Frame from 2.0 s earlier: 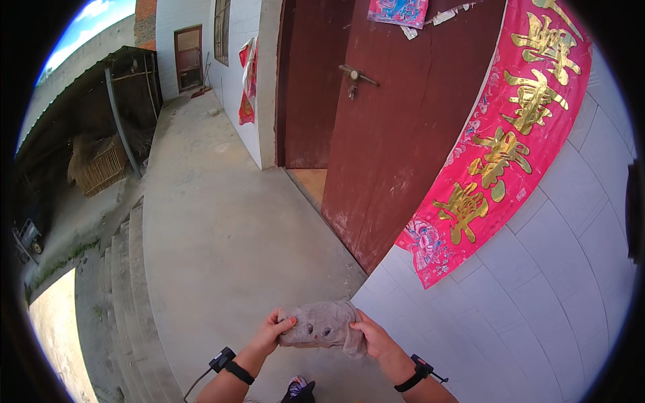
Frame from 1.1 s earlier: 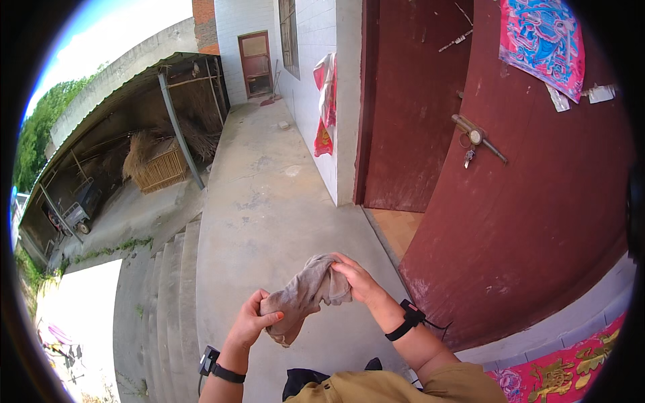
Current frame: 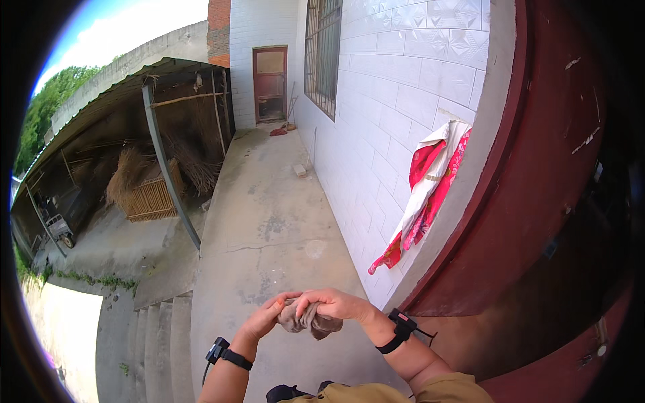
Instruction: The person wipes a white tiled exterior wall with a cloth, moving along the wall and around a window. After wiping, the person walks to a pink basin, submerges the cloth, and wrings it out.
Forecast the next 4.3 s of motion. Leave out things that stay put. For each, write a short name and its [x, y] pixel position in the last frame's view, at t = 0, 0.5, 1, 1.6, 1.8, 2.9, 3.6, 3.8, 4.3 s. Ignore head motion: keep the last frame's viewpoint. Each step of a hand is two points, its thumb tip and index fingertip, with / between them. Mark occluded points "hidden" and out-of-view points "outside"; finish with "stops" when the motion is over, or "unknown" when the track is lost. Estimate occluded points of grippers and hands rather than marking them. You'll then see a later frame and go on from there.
grayish-brown cloth: [308, 318] [301, 183] [316, 165] [358, 131] [369, 129] [390, 90] [409, 59] [391, 52] [343, 75]
left hand: [281, 298]/[298, 302] [295, 167]/[293, 173] [309, 141]/[308, 141] [354, 134]/[358, 130] [364, 130]/[369, 124] [381, 99]/[381, 89] [405, 66]/[400, 52] [388, 57]/[383, 47] [345, 78]/[340, 73]
right hand: [319, 310]/[300, 312] [319, 178]/[313, 178] [330, 155]/[323, 155] [352, 131]/[355, 131] [365, 129]/[371, 128] [388, 88]/[389, 81] [413, 50]/[415, 42] [391, 43]/[392, 35] [340, 71]/[339, 66]

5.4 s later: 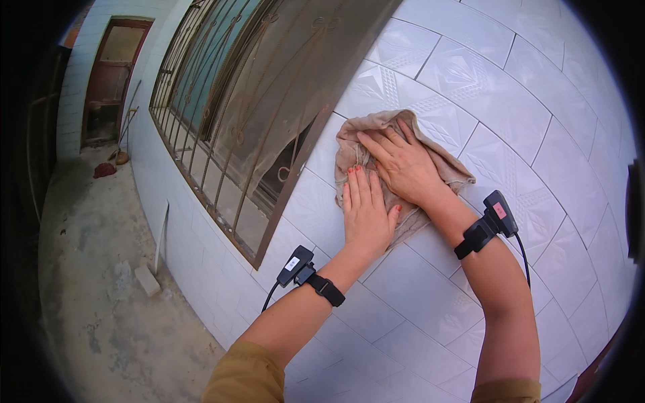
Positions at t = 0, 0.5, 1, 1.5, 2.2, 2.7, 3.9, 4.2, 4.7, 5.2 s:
grayish-brown cloth: [393, 169] [374, 176] [366, 185] [362, 176] [386, 156] [312, 318] [497, 388] outside outside [291, 333]
right hand: [379, 158]/[367, 131] [365, 173]/[357, 144] [359, 169]/[351, 140] [347, 167]/[342, 155] [366, 122]/[372, 93] [309, 325]/[309, 316] [495, 392]/[504, 384] outside outside [281, 341]/[280, 335]

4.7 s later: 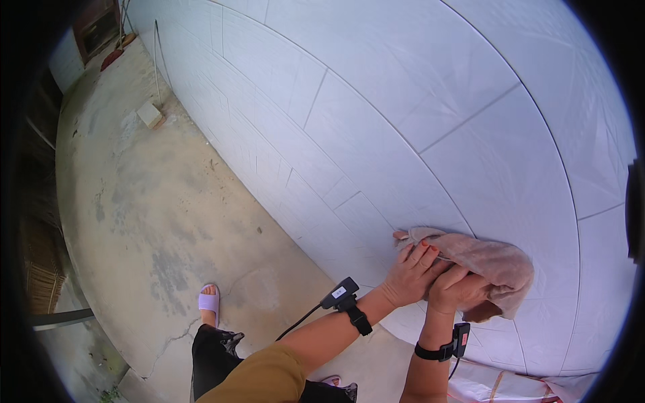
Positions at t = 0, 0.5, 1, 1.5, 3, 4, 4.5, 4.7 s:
grayish-brown cloth: [474, 264] [233, 52] [428, 252] [470, 335] [427, 333] [251, 208] [197, 170] [170, 139]
left hand: [438, 275]/[449, 259] [249, 72]/[233, 62] [423, 257]/[414, 237] [453, 338]/[461, 334] [415, 337]/[419, 334] [247, 228]/[243, 211] [189, 206]/[190, 192] [187, 224]/[189, 201]
right hand: [465, 258]/[484, 251] [210, 64]/[210, 55] [421, 259]/[434, 249] [466, 325]/[476, 331] [433, 332]/[436, 330] [272, 204]/[264, 200] [192, 176]/[208, 154] [152, 150]/[195, 94]

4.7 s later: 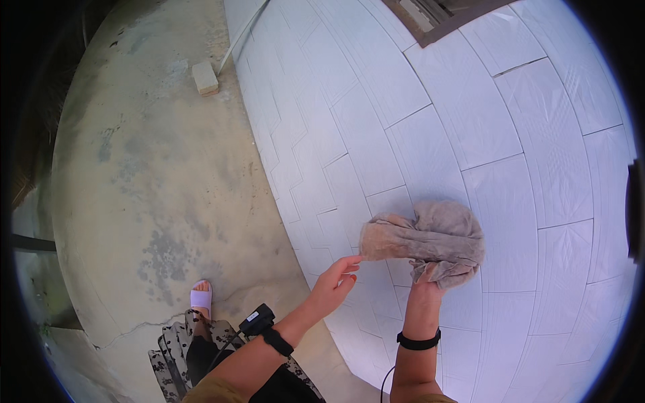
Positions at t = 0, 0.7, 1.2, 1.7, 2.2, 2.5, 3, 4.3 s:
grayish-brown cloth: [431, 242] [394, 128] [356, 70] [320, 51] [307, 98] [287, 109] [271, 129] [297, 220]
left hand: [350, 278]/[358, 260] [259, 207]/[264, 193] [232, 174]/[238, 162] [221, 126]/[225, 119] [218, 176]/[222, 170] [209, 179]/[212, 174] [223, 184]/[225, 182] [230, 189]/[233, 188]
right hand: [437, 255]/[464, 228] [376, 137]/[378, 114] [346, 74]/[342, 56] [313, 60]/[307, 45] [310, 108]/[301, 96] [291, 122]/[281, 113] [273, 139]/[268, 132] [296, 217]/[292, 217]

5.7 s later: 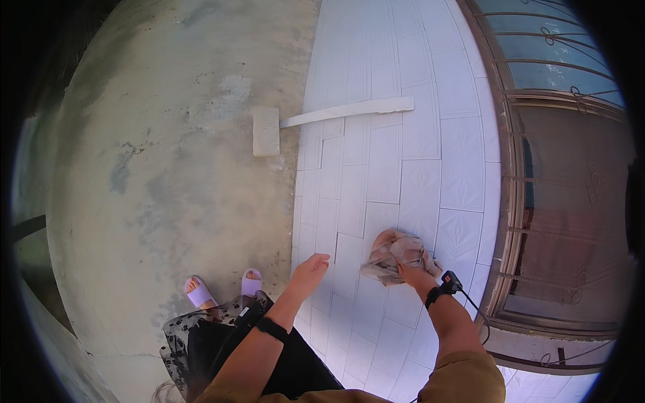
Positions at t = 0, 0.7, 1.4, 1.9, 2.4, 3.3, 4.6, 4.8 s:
grayish-brown cloth: [398, 257] [357, 243] [329, 240] [315, 144] [323, 218] [314, 25] [407, 13] [470, 30]
left hand: [324, 264]/[327, 257] [293, 175]/[295, 172] [273, 178]/[275, 176] [269, 158]/[270, 156] [278, 158]/[277, 159] [308, 6]/[304, 12] [403, 3]/outside [398, 3]/[396, 2]
right hand: [395, 263]/[391, 247] [349, 243]/[345, 233] [320, 240]/[317, 235] [310, 161]/[309, 151] [312, 217]/[313, 220] [330, 36]/[320, 36] [426, 32]/[415, 25] [479, 26]/[469, 32]

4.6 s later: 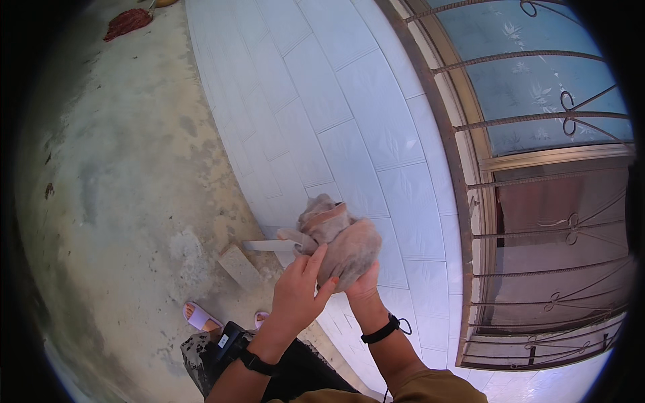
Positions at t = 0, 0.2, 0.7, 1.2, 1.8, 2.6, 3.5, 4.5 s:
grayish-brown cloth: [338, 242] [447, 242] [361, 105] [366, 230] [292, 199] [249, 188] [259, 133] [327, 80]
left hand: [331, 281]/[321, 250] [321, 266]/[312, 242] [315, 261]/[309, 242] [326, 283]/[325, 266] [294, 219]/[293, 205] [240, 193]/[239, 193] [243, 131]/[242, 135] [313, 102]/[313, 94]
right hand: [373, 244]/[354, 230] [465, 248]/[446, 223] [364, 103]/[364, 80] [363, 223]/[360, 211] [303, 205]/[292, 201] [259, 188]/[248, 187] [263, 135]/[256, 130] [326, 74]/[320, 67]

